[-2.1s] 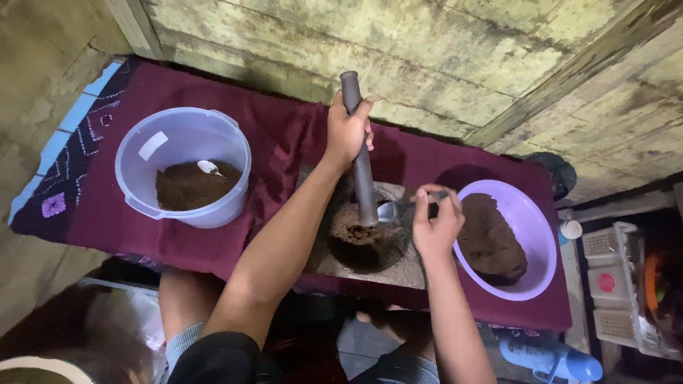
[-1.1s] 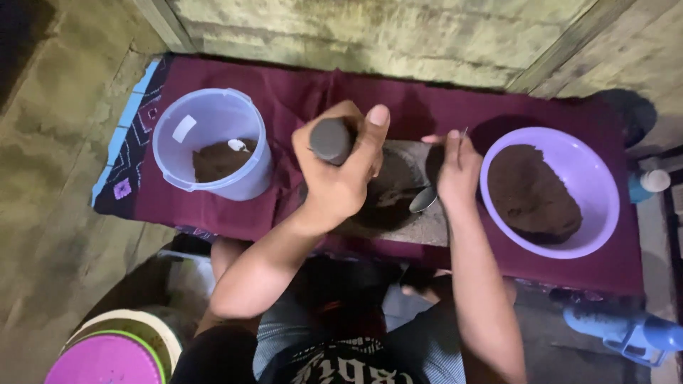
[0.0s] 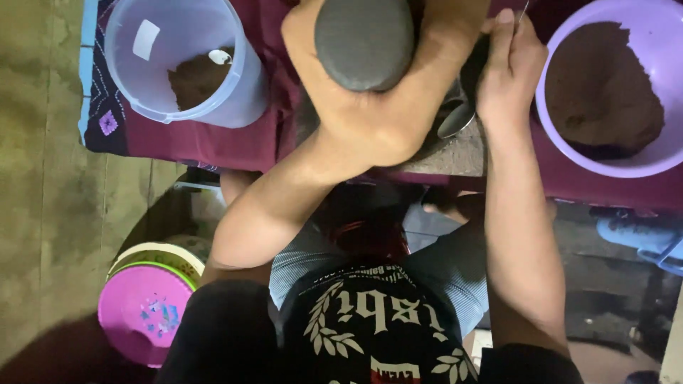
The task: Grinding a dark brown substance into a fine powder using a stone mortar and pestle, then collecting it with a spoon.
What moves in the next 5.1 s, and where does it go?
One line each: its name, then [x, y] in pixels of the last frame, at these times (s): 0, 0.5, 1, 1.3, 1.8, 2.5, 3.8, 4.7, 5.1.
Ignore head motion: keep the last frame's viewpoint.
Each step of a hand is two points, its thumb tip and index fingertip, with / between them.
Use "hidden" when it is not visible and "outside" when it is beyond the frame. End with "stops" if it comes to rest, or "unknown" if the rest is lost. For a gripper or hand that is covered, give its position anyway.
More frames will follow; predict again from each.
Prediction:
dark stone pestle: [364, 43] [411, 66] [363, 97] [416, 113] [362, 126] [395, 69] [348, 119] [382, 103] [425, 54]
metal spoon: [470, 101] [470, 104] [468, 109] [467, 110] [461, 109] [460, 107] [457, 118] stops
left hand: [459, 18]/[448, 33] [453, 38]/[413, 75] [446, 43]/[401, 95] [457, 98]/[431, 123] [435, 75]/[398, 122] [438, 43]/[398, 79] [423, 69]/[374, 118] [431, 77]/[400, 113] [470, 30]/[435, 61]
right hand: [511, 14]/[480, 30] [507, 15]/[470, 27] [507, 21]/[467, 32] [501, 22]/[468, 34] [499, 21]/[467, 34] [492, 19]/[468, 34] [492, 34]/[467, 44] [486, 30]/[467, 47] [484, 30]/[480, 60]

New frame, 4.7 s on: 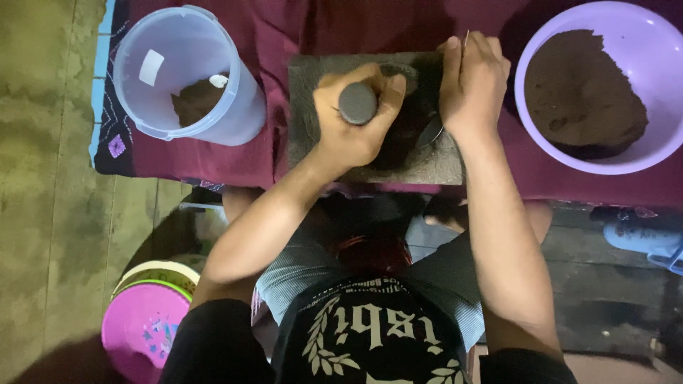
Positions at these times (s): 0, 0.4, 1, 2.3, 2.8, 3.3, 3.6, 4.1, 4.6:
dark stone pestle: [359, 105] [395, 59] [373, 64] [314, 116] [397, 164] [314, 125] [335, 91] [334, 118] [360, 91]
left hand: [401, 79]/[376, 113] [432, 35]/[405, 65] [417, 33]/[382, 74] [380, 83]/[352, 114] [429, 164]/[413, 172] [351, 87]/[322, 134] [371, 68]/[348, 106] [375, 81]/[354, 126] [396, 62]/[365, 96]
right hand: [458, 39]/[444, 57] [457, 40]/[457, 67] [456, 38]/[447, 58] [454, 37]/[459, 63] [450, 34]/[453, 56] [454, 35]/[457, 63] [451, 38]/[452, 58] [453, 40]/[454, 67] [449, 39]/[453, 65]

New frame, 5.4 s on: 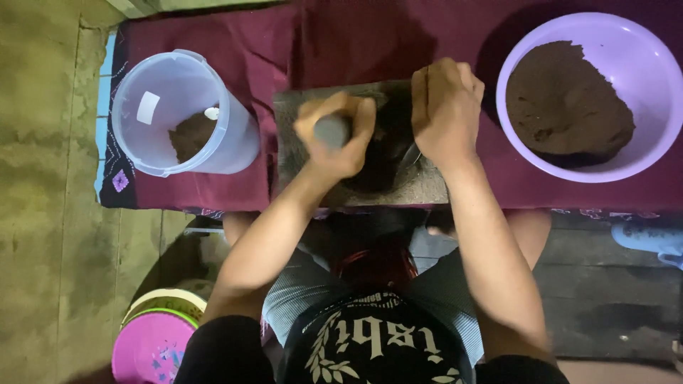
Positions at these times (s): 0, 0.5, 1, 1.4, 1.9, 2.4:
dark stone pestle: [334, 131] [330, 146] [308, 136] [309, 145] [297, 171] [330, 193]
left hand: [366, 101]/[356, 131] [369, 111]/[345, 150] [346, 107]/[334, 134] [350, 110]/[337, 148] [334, 138]/[316, 162] [350, 174]/[329, 203]

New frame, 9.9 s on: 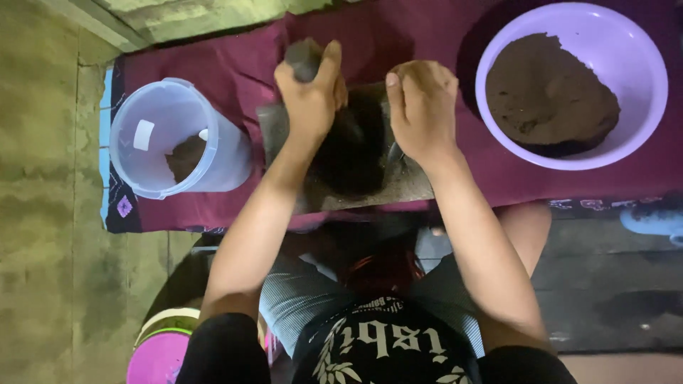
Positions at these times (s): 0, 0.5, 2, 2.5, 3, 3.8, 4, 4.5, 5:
dark stone pestle: [324, 94] [316, 90] [318, 91] [315, 91] [309, 87] [325, 76] [326, 78] [336, 91] [333, 91]
metal spoon: [396, 149] [362, 112] [376, 150] [354, 177] [327, 181] [323, 147] [322, 158] [335, 178] [344, 176]
left hand: [337, 45]/[326, 81] [328, 48]/[317, 66] [325, 52]/[320, 43] [325, 54]/[316, 44] [319, 53]/[317, 60] [335, 63]/[330, 48] [335, 64]/[330, 49] [351, 88]/[325, 56] [351, 84]/[319, 49]
right hand: [393, 77]/[393, 93] [370, 125]/[377, 122] [386, 148]/[390, 153] [367, 176]/[368, 180] [337, 194]/[340, 191] [336, 172]/[319, 162] [344, 183]/[319, 170] [341, 186]/[342, 183] [353, 186]/[356, 187]

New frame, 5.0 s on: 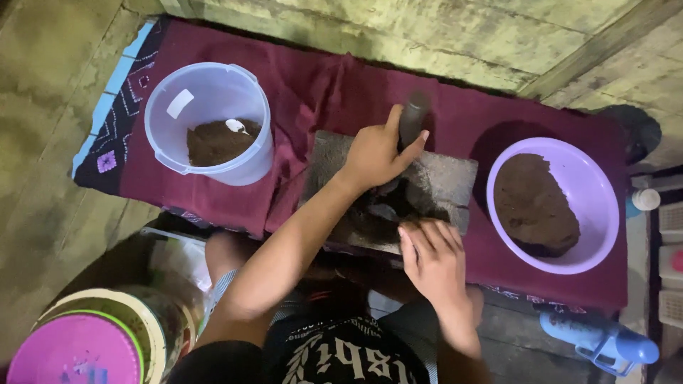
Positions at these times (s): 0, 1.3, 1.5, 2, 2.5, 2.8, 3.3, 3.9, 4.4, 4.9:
dark stone pestle: [404, 142] [408, 144] [410, 144] [409, 140] [410, 138] [409, 139] [407, 146] [406, 148] [403, 157] [411, 180]
metal spoon: [395, 218] [406, 235] [394, 223] [378, 213] [379, 220] [400, 219] [416, 218] [431, 209] [431, 209] [431, 215]
left hand: [426, 143]/[404, 103] [429, 139]/[409, 109] [430, 142]/[411, 105] [431, 143]/[413, 112] [429, 140]/[411, 109] [427, 143]/[409, 106] [426, 143]/[409, 107] [428, 149]/[409, 112] [445, 135]/[423, 156] [442, 161]/[421, 186]
right hand: [401, 230]/[402, 231] [417, 240]/[420, 243] [399, 235]/[401, 234] [382, 226]/[376, 216] [392, 230]/[390, 230] [418, 224]/[417, 225] [415, 224]/[419, 226] [449, 197]/[446, 199] [453, 167]/[455, 173] [453, 164]/[455, 176]

